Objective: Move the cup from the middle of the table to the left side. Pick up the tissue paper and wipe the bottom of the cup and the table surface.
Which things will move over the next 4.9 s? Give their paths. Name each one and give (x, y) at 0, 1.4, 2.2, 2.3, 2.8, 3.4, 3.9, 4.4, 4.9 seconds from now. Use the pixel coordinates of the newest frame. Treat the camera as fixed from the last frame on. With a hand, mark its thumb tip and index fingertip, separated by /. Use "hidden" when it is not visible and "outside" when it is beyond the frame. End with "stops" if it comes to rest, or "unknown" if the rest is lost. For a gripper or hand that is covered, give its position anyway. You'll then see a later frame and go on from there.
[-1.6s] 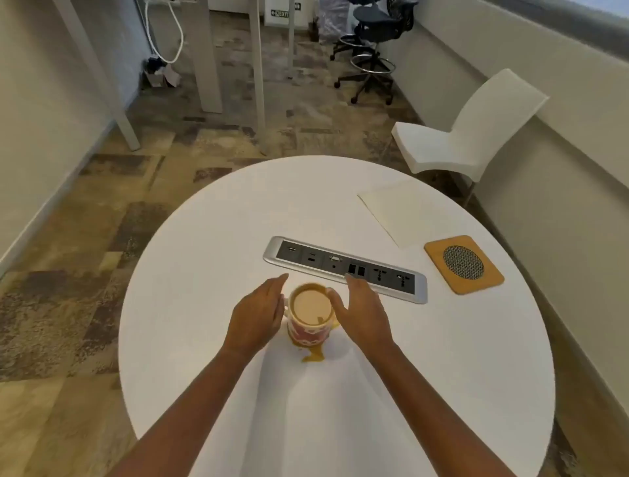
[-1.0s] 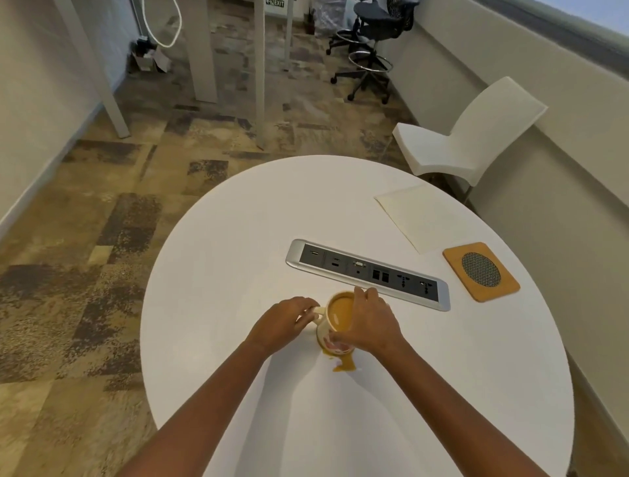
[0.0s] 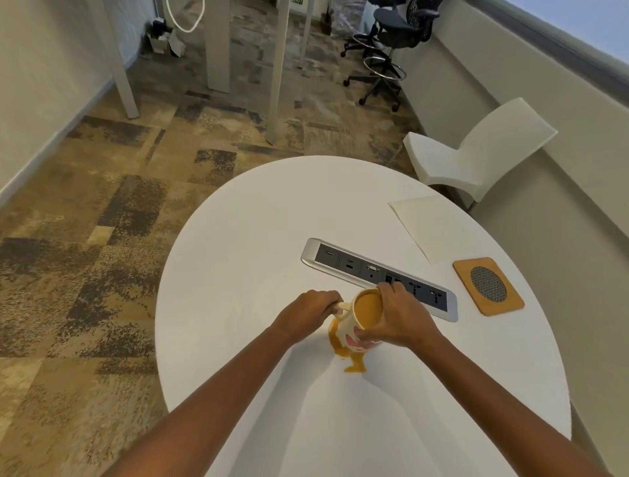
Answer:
mug with red hearts: (360, 322) (288, 275) stops
left hand: (337, 302)/(337, 306) (258, 261)/(264, 264) (256, 264)/(259, 266) (260, 263)/(262, 257) (361, 291)/(365, 281) (419, 282)/(416, 278) (415, 273)/(412, 264) (426, 259)/(423, 259) (426, 244)/(438, 248)
right hand: (353, 334)/(373, 287) (282, 287)/(297, 244) (277, 286)/(294, 246) (278, 288)/(294, 243) (374, 298)/(376, 287) (448, 277)/(442, 275) (432, 259)/(435, 253) (446, 249)/(443, 250) (443, 257)/(440, 261)

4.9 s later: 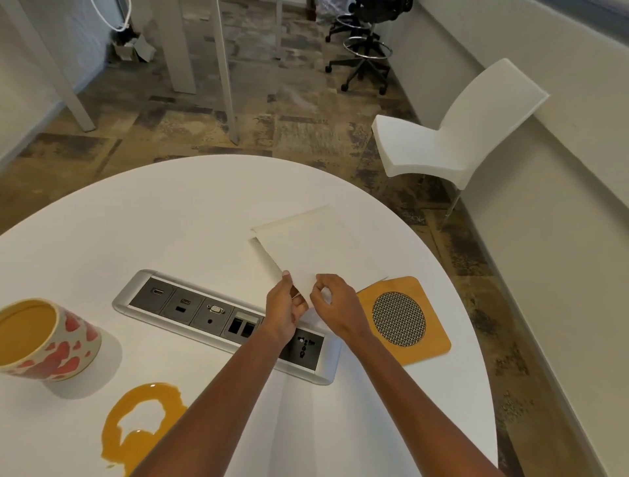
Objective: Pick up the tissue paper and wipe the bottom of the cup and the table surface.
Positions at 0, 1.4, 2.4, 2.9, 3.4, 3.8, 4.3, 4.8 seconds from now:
white tissue paper: (316, 251) (315, 205) (300, 284) (231, 331) (188, 359) (175, 356) (172, 371) (164, 339)
white tissue paper: hidden (303, 263) (295, 259) stops
left hand: (289, 271)/(309, 275) (293, 284)/(295, 292) (235, 304)/(244, 287) (129, 324)/(141, 311) (62, 336)/(53, 335) (26, 326)/(4, 341) (41, 349)/(83, 287) (53, 320)/(44, 337)
right hand: (313, 289)/(313, 292) (348, 221)/(343, 213) (357, 322)/(354, 321) (250, 333)/(250, 325) (225, 354)/(204, 359) (221, 356)/(186, 371) (153, 345)/(118, 339) (178, 279)/(132, 275)

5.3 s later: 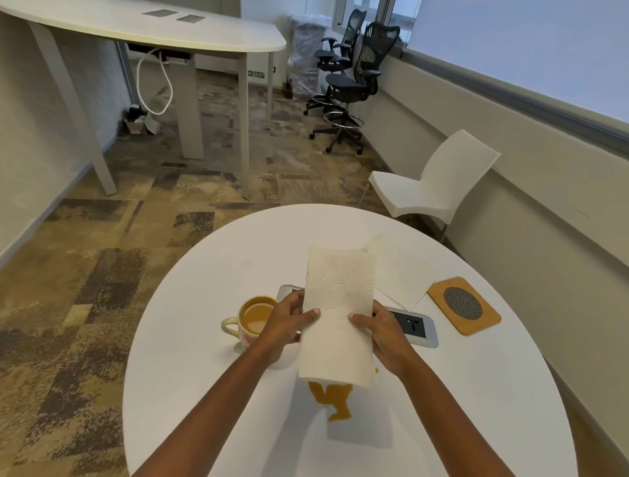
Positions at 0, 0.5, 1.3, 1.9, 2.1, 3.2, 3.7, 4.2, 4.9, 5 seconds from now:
white tissue paper: (338, 316) (332, 342) (319, 284) (262, 292) (255, 296) hidden hidden (246, 353) (258, 355) (266, 354)
left hand: (320, 309)/(318, 293) (294, 320)/(307, 320) (232, 283)/(236, 279) (230, 302)/(234, 330) (228, 302)/(232, 330) (232, 301)/(231, 327) (233, 304)/(238, 332) stops
right hand: (346, 317)/(344, 298) (346, 319)/(342, 319) (327, 274)/(321, 267) (241, 284)/(243, 300) (259, 290)/(252, 307) unknown

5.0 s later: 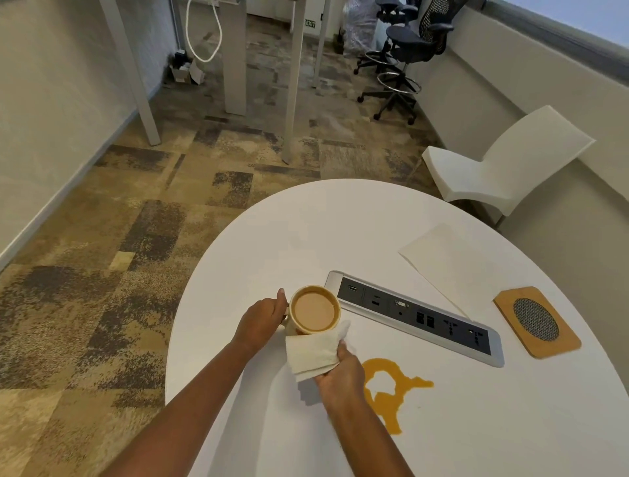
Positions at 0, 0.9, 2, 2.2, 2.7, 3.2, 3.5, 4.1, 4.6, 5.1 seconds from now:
mug with red hearts: (313, 314) (314, 317) (313, 320) (313, 322) (308, 325) (323, 305) (342, 286) (344, 271) (341, 280) (346, 288)
white tissue paper: (316, 351) (315, 281) (360, 326) (358, 323) (367, 331) (354, 327) (342, 323) (312, 328) (341, 336) (341, 339)
left hand: (281, 288)/(282, 324) (275, 289)/(288, 318) (289, 290)/(277, 315) (290, 295)/(275, 318) (282, 299)/(272, 323) (292, 272)/(286, 295) (306, 248)/(291, 278) (310, 233)/(300, 261) (309, 241)/(306, 263) (312, 248)/(311, 270)
right hand: (333, 339)/(324, 335) (324, 280)/(315, 292) (387, 324)/(359, 317) (369, 318)/(353, 315) (367, 340)/(371, 331) (345, 340)/(348, 315) (342, 311)/(337, 291) (304, 336)/(308, 306) (354, 349)/(341, 326) (367, 307)/(338, 305)

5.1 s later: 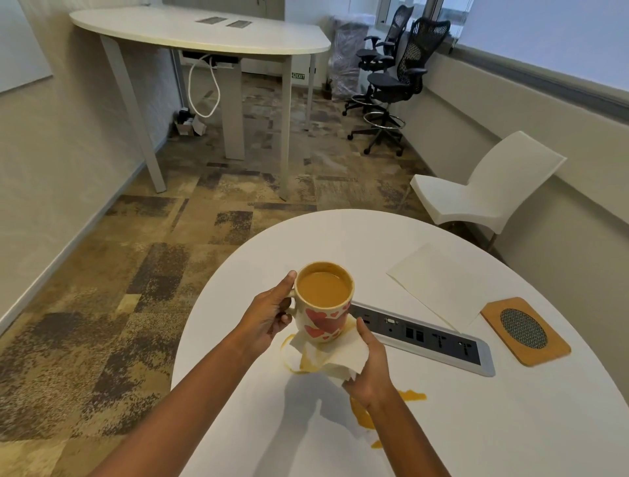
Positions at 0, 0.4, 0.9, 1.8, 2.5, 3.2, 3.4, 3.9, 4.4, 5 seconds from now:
mug with red hearts: (323, 301) (329, 304) (323, 302) (313, 294) (317, 301) (289, 300) (284, 300) (281, 297) (289, 308) (295, 321)
white tissue paper: (329, 353) (331, 353) (317, 350) (351, 331) (329, 348) (348, 300) (331, 322) (308, 351) (298, 382) (340, 368)
left hand: (295, 269)/(295, 288) (300, 271)/(303, 293) (296, 271)/(295, 285) (281, 262)/(287, 282) (289, 268)/(292, 283) (262, 273)/(263, 286) (257, 276)/(259, 288) (255, 276)/(256, 289) (266, 291)/(264, 307) (271, 304)/(264, 323)
right hand: (351, 321)/(325, 321) (348, 318)/(323, 308) (324, 325)/(301, 316) (362, 319)/(354, 318) (342, 315)/(318, 311) (351, 303)/(346, 291) (325, 334)/(317, 308) (285, 368)/(280, 341) (286, 412)/(270, 383) (334, 364)/(319, 351)

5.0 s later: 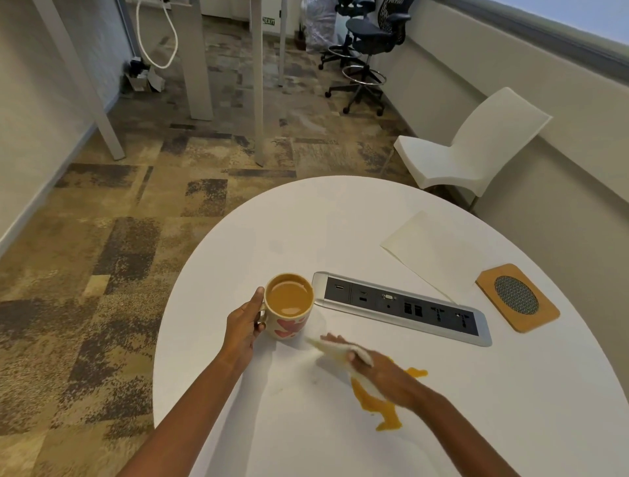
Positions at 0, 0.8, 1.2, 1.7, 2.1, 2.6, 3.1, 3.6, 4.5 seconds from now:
white tissue paper: (344, 358) (340, 336) (313, 373) (303, 402) (343, 373) (380, 386) (367, 408) (383, 400) (393, 388)
left hand: (261, 289)/(255, 313) (235, 302)/(253, 315) (223, 369)/(217, 357) (235, 418)/(224, 411) (273, 445)/(256, 428) (286, 454)/(270, 447) (297, 461)/(276, 451) (305, 462)/(277, 449) (302, 462)/(277, 446)
right hand: (337, 354)/(321, 342) (321, 352)/(317, 321) (283, 388)/(290, 344) (321, 432)/(276, 414) (360, 404)/(324, 387) (371, 413)/(362, 366) (394, 433)/(351, 423) (403, 417)/(387, 370) (381, 404)/(381, 366)

